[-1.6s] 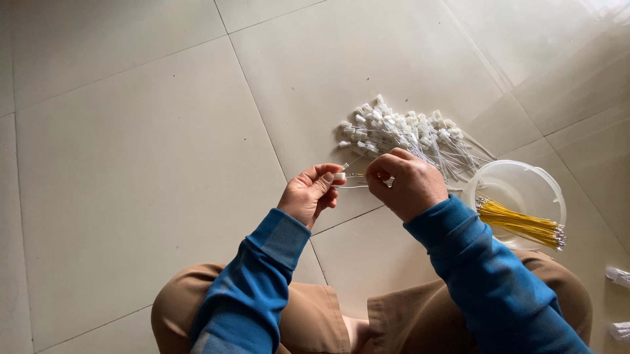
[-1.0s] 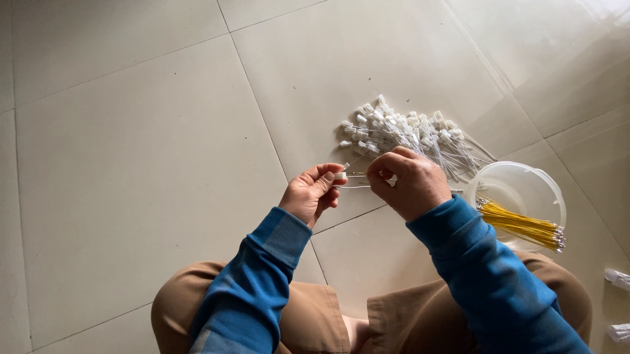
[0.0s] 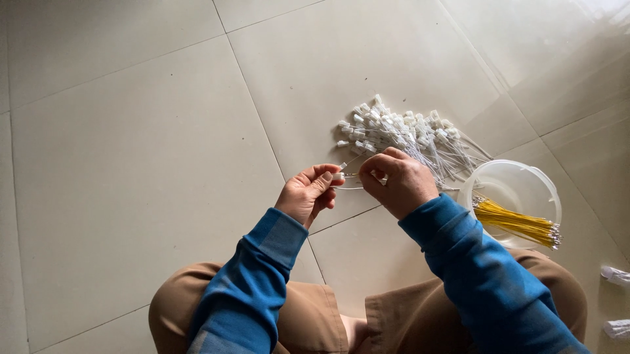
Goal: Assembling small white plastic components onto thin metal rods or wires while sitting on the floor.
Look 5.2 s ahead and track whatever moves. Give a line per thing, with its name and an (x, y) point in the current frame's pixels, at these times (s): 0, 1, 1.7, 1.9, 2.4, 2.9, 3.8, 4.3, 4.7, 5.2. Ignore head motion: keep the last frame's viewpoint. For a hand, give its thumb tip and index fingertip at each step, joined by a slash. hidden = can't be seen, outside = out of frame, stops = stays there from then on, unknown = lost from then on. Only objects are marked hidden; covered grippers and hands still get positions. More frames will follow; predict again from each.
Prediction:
white plastic connector with wire: (338, 177) (344, 184) (264, 185) (255, 181) hidden hidden (256, 189) stops
single yellow wire: (353, 176) (351, 185) (291, 186) (280, 188) stops
bunch of yellow wires: hidden hidden hidden hidden (489, 199) (540, 168) (364, 161) (367, 163) (373, 166) (380, 163)
white plastic connector with wire: hidden hidden hidden hidden hidden (285, 171) (335, 185) (336, 178) (341, 177) (341, 175)
left hand: (329, 173)/(335, 168) (337, 179)/(340, 176) (260, 187)/(261, 180) (249, 181)/(245, 171) (280, 178)/(284, 168) (283, 173)/(291, 163) (338, 173)/(336, 171) (340, 170)/(339, 174) stops
right hand: (362, 177)/(363, 174) (354, 183)/(355, 181) (467, 159)/(467, 155) (493, 195)/(493, 191) (490, 199)/(489, 198) (534, 171)/(530, 169) (369, 175)/(370, 165) (359, 178)/(360, 181) (359, 174)/(360, 177) (364, 167)/(364, 172)

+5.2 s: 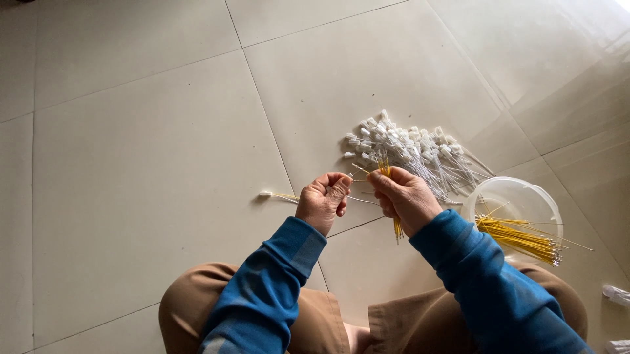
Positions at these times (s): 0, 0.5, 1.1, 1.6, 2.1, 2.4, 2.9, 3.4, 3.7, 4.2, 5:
bunch of yellow wires: (385, 172) (386, 172) (379, 174) (379, 179) (383, 178) (383, 177) (379, 178) (372, 180) (371, 181) (367, 185) (458, 129)
white plastic connector with wire: (348, 183) (344, 180) (352, 190) (355, 188) (352, 187) (353, 187) (354, 189) (354, 191) (353, 192) (355, 195) (267, 211)
left hand: (348, 179)/(348, 182) (337, 182)/(346, 169) (352, 189)/(354, 175) (352, 188)/(353, 179) (344, 185)/(350, 177) (344, 185)/(350, 177) (346, 186)/(348, 180) (348, 188)/(348, 184) (349, 190)/(349, 185) (352, 194)/(352, 188) (318, 191)/(323, 184)
right hand: (370, 176)/(370, 181) (369, 181)/(371, 183) (378, 187)/(379, 183) (376, 193)/(378, 187) (374, 191)/(377, 186) (376, 189)/(377, 187) (372, 191)/(370, 191) (366, 197)/(366, 193) (367, 197)/(366, 194) (369, 199)/(366, 195) (457, 131)/(446, 140)

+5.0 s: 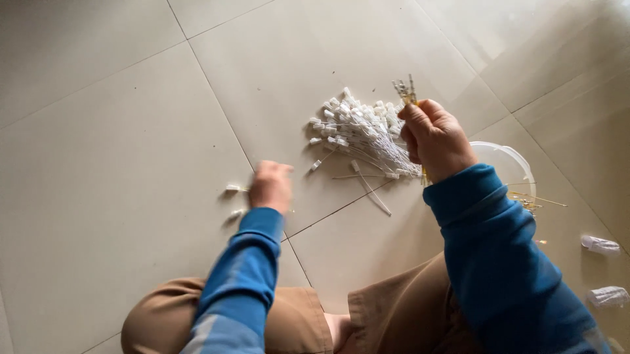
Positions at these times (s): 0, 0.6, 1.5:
bunch of yellow wires: (411, 101) (374, 112) (337, 160)
white plastic connector with wire: (354, 165) (347, 144) (288, 199)
left hand: (284, 180)/(290, 173) (351, 165)/(347, 158) (313, 172)/(311, 170)
right hand: (410, 103)/(400, 115) (370, 114)/(366, 125) (328, 174)/(330, 176)

